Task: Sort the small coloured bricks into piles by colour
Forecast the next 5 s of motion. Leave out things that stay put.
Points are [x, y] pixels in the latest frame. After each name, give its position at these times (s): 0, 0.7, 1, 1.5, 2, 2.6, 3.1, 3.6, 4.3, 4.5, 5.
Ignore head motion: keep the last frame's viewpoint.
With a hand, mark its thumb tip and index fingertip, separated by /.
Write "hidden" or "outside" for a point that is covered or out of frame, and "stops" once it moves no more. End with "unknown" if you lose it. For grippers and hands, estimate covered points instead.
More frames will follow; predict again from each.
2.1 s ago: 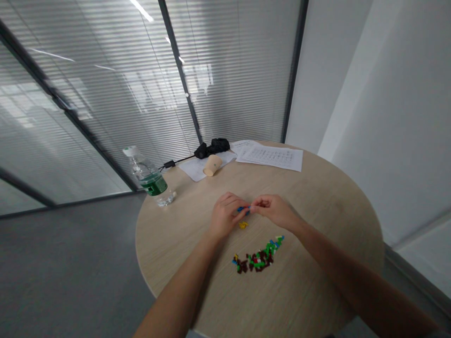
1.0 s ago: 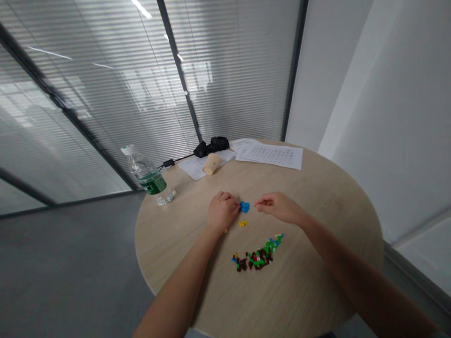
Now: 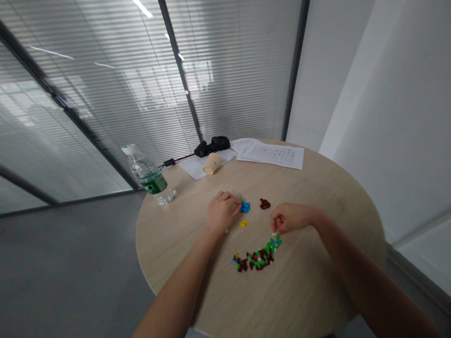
small blue brick: [276, 230] [277, 228] [253, 208] [244, 202] hidden hidden hidden hidden hidden hidden hidden
small cream brick: [274, 236] [274, 236] [274, 236] [274, 236] [274, 236] [274, 234] [263, 217] [250, 208] [220, 223] stops
left hand: [239, 205]/[240, 206] [242, 205]/[242, 205] [254, 213]/[253, 207] [243, 202]/[244, 202] [241, 207]/[243, 205] [244, 206]/[243, 204] [250, 207]/[249, 209] [251, 207]/[251, 210] [219, 223]/[219, 224] stops
right hand: [279, 234]/[275, 235] [278, 229]/[278, 231] [254, 208]/[255, 212] [255, 204]/[251, 202] [259, 216]/[257, 217] [283, 233]/[272, 236] [264, 217]/[263, 219] [250, 207]/[250, 209] [253, 208]/[250, 209] [253, 209]/[250, 209] [264, 229]/[258, 232]

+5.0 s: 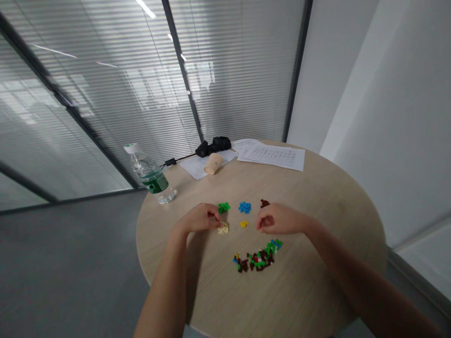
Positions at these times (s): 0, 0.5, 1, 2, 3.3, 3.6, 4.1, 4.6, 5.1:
small green brick: hidden [268, 245] [254, 218] [221, 204] hidden hidden hidden hidden hidden
small green brick: hidden hidden hidden hidden [255, 223] [248, 219] [217, 205] [218, 206] hidden
left hand: [220, 224]/[218, 225] [224, 214]/[225, 217] [246, 216]/[245, 223] [220, 204]/[220, 204] [241, 209]/[242, 213] [249, 221]/[246, 223] [216, 203]/[215, 205] stops
right hand: [264, 230]/[259, 232] [272, 244]/[266, 246] [256, 219]/[255, 219] [254, 211]/[251, 211] [257, 224]/[254, 226] [250, 220]/[249, 219] [255, 214]/[251, 212] [258, 222]/[254, 224] [278, 240]/[273, 240]

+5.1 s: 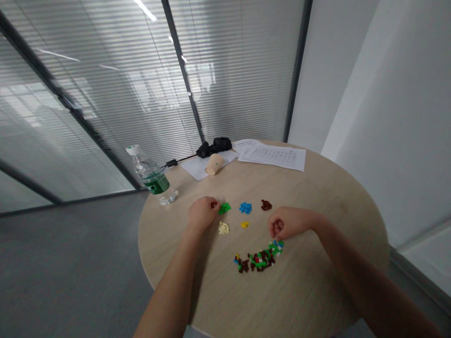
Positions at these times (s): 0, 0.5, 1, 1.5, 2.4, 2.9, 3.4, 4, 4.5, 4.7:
small green brick: hidden [273, 238] [249, 216] [219, 204] hidden hidden hidden hidden hidden hidden
small green brick: hidden hidden hidden hidden hidden [269, 246] [255, 219] [249, 214] [221, 205] [221, 206]
left hand: [219, 204]/[217, 207] [232, 203]/[232, 209] [250, 217]/[249, 223] [219, 203]/[217, 204] [221, 203]/[221, 204] [227, 205]/[227, 206] [242, 212]/[243, 217] [247, 212]/[245, 223] [221, 206]/[221, 204] [222, 206]/[221, 205]
right hand: [279, 241]/[274, 241] [277, 236]/[275, 239] [249, 216]/[250, 217] [255, 213]/[252, 215] [275, 245]/[268, 249] [271, 249]/[270, 248] [258, 219]/[257, 221] [250, 215]/[247, 214] [255, 213]/[250, 213] [256, 213]/[250, 214]

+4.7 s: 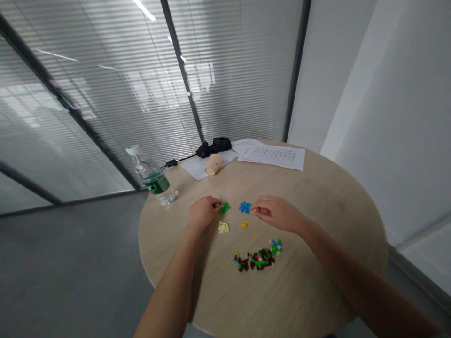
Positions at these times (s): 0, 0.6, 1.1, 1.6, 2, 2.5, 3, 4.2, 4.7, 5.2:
small cream brick: hidden [270, 241] [266, 239] [246, 217] [232, 221] [227, 228] hidden hidden hidden hidden
left hand: [221, 206]/[221, 204] [222, 207]/[221, 206] [233, 204]/[234, 208] [247, 217]/[245, 223] [232, 221]/[231, 224] [223, 227]/[225, 228] [226, 217]/[228, 220] [237, 214]/[237, 217] stops
right hand: [256, 212]/[250, 213] [273, 238]/[269, 242] [268, 237]/[268, 240] [245, 219]/[248, 222] [251, 212]/[248, 213] [254, 215]/[251, 217] [267, 240]/[262, 242] [267, 251]/[263, 255] [266, 248]/[263, 251] [268, 249]/[260, 251]

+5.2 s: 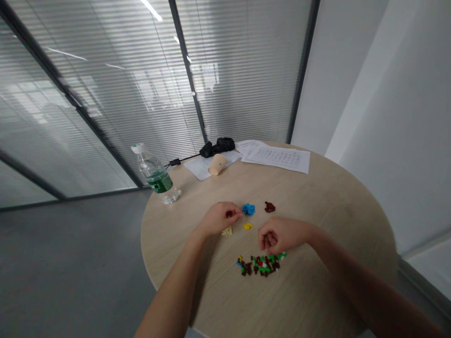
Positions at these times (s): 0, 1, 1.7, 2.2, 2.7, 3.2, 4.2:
small brown brick: hidden [265, 252] [273, 206] [272, 206] hidden hidden hidden
small brown brick: hidden hidden hidden [253, 259] [251, 231] [258, 209] [275, 212]
left hand: [241, 216]/[241, 219] [241, 217]/[241, 221] [249, 251]/[255, 250] [250, 263]/[254, 260] [249, 233]/[251, 234] [253, 215]/[255, 214] [257, 237]/[259, 236]
right hand: [271, 253]/[263, 254] [270, 252]/[266, 256] [275, 207]/[275, 211] [273, 206]/[275, 208] [257, 216]/[258, 217] [261, 206]/[260, 209] [279, 212]/[280, 213]

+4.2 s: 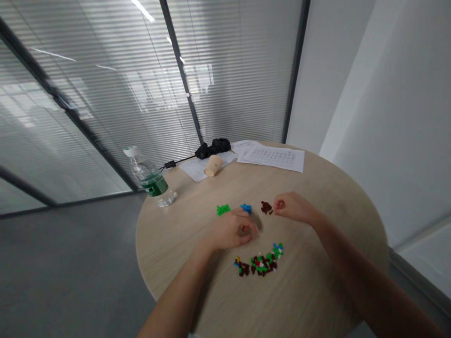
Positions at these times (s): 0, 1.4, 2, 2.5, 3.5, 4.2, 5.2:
small cream brick: [259, 253] [226, 228] [226, 228] hidden hidden hidden hidden
small green brick: hidden hidden [256, 258] [256, 256] [248, 217] [223, 206] hidden
left hand: [254, 237]/[256, 237] [222, 225]/[226, 227] [221, 226]/[222, 228] [228, 219]/[227, 223] [249, 216]/[249, 223] [222, 206]/[219, 210] [222, 206]/[220, 205]
right hand: [275, 211]/[276, 213] [260, 233]/[260, 235] [261, 257]/[255, 260] [261, 260]/[258, 257] [248, 220]/[249, 218] [255, 214]/[251, 215] [242, 252]/[236, 254]

